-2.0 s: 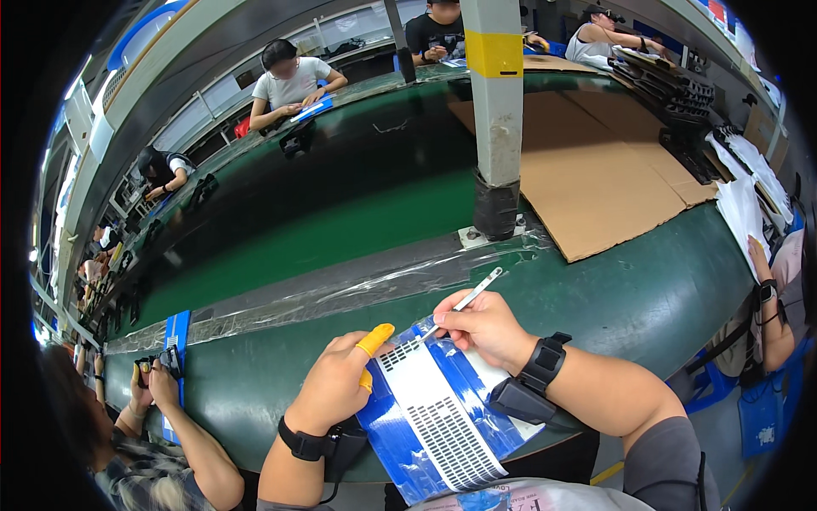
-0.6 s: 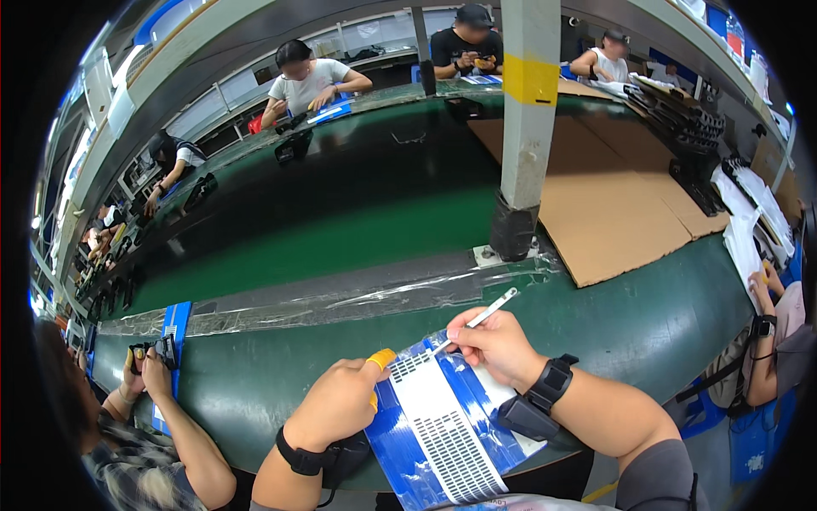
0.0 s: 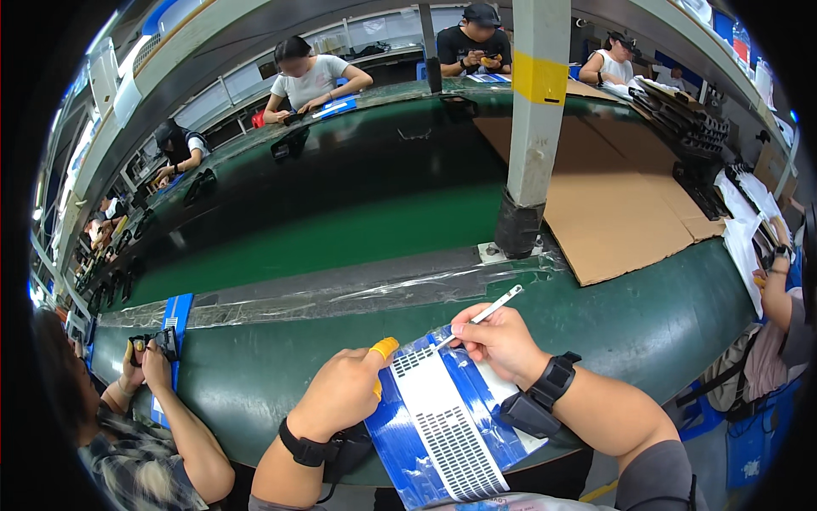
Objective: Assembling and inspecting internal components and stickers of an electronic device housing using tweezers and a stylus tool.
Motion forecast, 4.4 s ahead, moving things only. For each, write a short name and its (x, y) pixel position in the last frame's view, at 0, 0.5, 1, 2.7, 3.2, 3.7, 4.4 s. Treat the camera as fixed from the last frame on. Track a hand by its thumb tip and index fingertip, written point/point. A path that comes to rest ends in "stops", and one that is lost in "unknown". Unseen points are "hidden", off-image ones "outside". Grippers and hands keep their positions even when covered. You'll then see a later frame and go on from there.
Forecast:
left hand: (369, 378)/(389, 347) (364, 371)/(385, 343) (360, 371)/(384, 338) (368, 376)/(393, 342) (374, 374)/(404, 331) (374, 372)/(403, 333) (377, 370)/(409, 329)

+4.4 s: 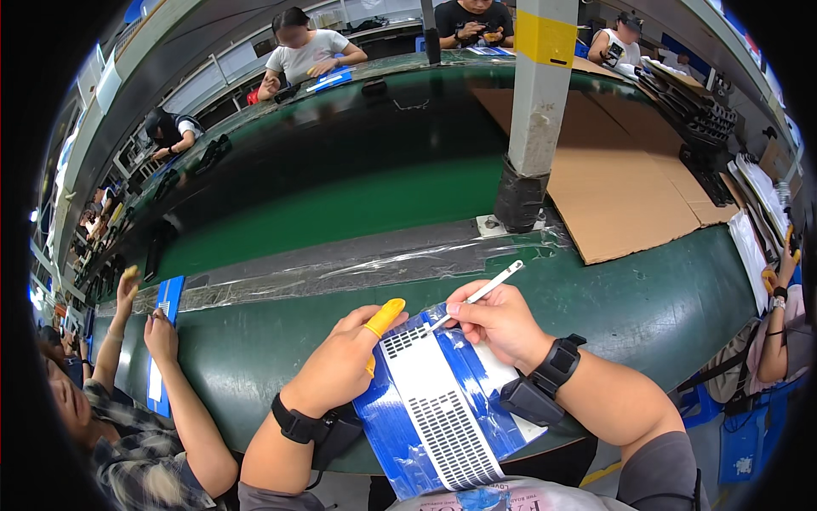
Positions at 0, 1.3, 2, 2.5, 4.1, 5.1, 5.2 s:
metal tweezers: hidden (476, 292) (718, 192) hidden hidden (471, 328) (469, 328)
black plastic device housing: (705, 176) (705, 176) (705, 176) (701, 178) (372, 259) (403, 291) (401, 291)
left hand: (369, 352)/(402, 307) (351, 338)/(381, 295) (344, 437)/(318, 406) (365, 446)/(333, 420) (360, 287)/(367, 267) (375, 324)/(387, 289) (375, 325)/(386, 289)

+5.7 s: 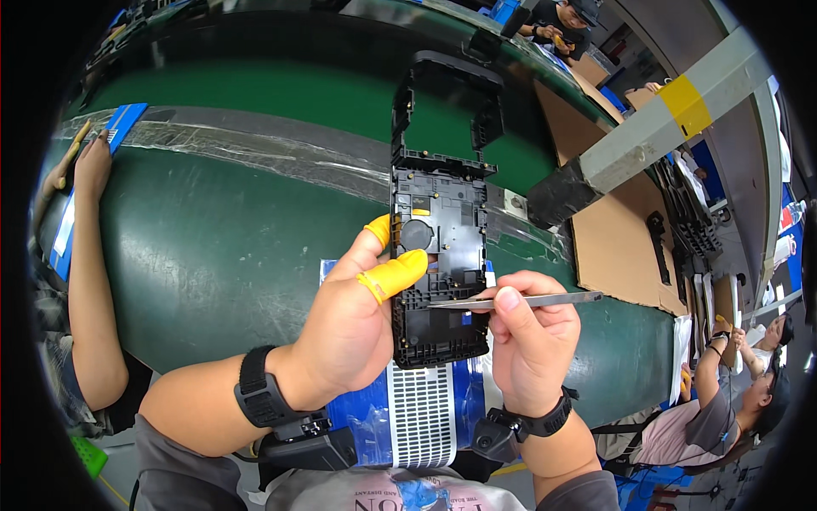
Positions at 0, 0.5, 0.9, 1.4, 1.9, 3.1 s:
metal tweezers: (517, 301) (532, 287) (517, 275) (497, 274) (494, 274) (512, 289)
black plastic device housing: (440, 224) (443, 214) (385, 140) (350, 152) (354, 154) (445, 253)
left hand: (418, 253)/(432, 215) (429, 296)/(431, 197) (369, 170)/(361, 108) (328, 144)/(331, 118) (337, 153)/(345, 130) (419, 265)/(433, 230)
right hand: (507, 296)/(507, 278) (540, 280)/(534, 268) (513, 264)/(500, 259) (478, 264)/(475, 264) (479, 266)/(474, 257) (504, 280)/(500, 265)

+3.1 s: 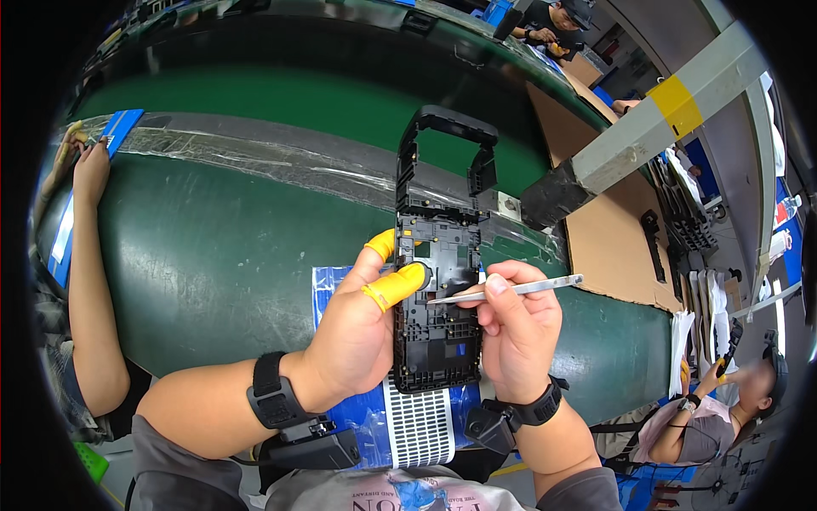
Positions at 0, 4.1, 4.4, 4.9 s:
black plastic device housing: (439, 255) (78, 147) stops
black plastic device housing: hidden (635, 256) (622, 249) (648, 313)
left hand: (414, 268)/(428, 233) (576, 255)/(618, 269) (594, 365)/(594, 293) (410, 227)/(420, 230)
right hand: (498, 281)/(494, 266) (671, 278)/(670, 268) (640, 299)/(636, 285) (681, 366)/(686, 359)

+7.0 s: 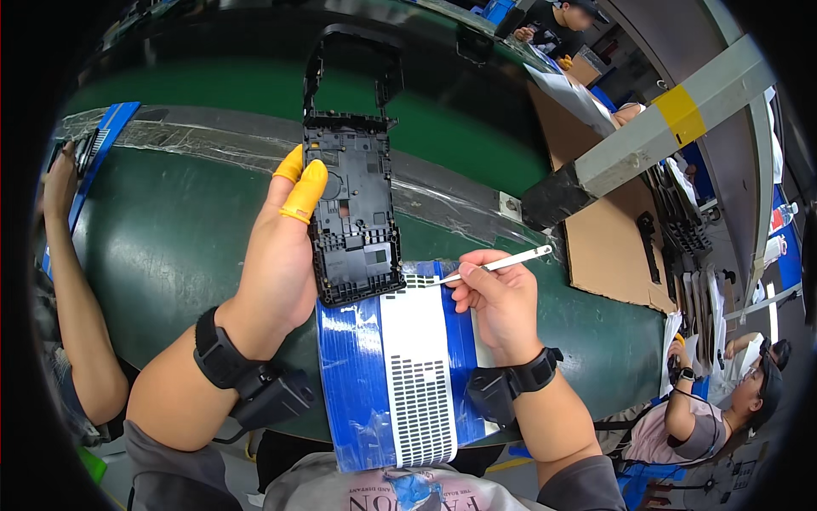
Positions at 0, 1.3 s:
metal tweezers: (492, 266) (484, 299)
black plastic device housing: (351, 172) (413, 233)
left hand: (317, 164)/(333, 146) (374, 233)/(391, 203)
right hand: (467, 265)/(463, 258) (468, 303)/(464, 285)

